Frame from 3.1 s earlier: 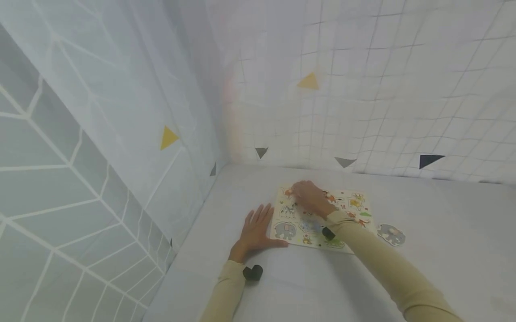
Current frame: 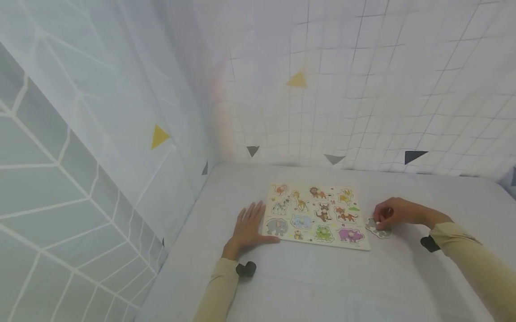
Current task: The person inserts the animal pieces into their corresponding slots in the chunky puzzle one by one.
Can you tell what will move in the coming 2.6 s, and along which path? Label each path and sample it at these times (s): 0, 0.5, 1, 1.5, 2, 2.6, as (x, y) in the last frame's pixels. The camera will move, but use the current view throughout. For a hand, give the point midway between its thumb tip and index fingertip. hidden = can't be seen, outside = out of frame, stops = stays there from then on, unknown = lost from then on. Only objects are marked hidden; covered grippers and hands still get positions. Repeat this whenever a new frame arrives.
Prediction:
gray elephant puzzle piece: (377, 227) (379, 227) (379, 226) (373, 217) (359, 210) (344, 208)
right hand: (380, 226) (380, 224) (382, 222) (377, 215) (363, 206) (350, 206)

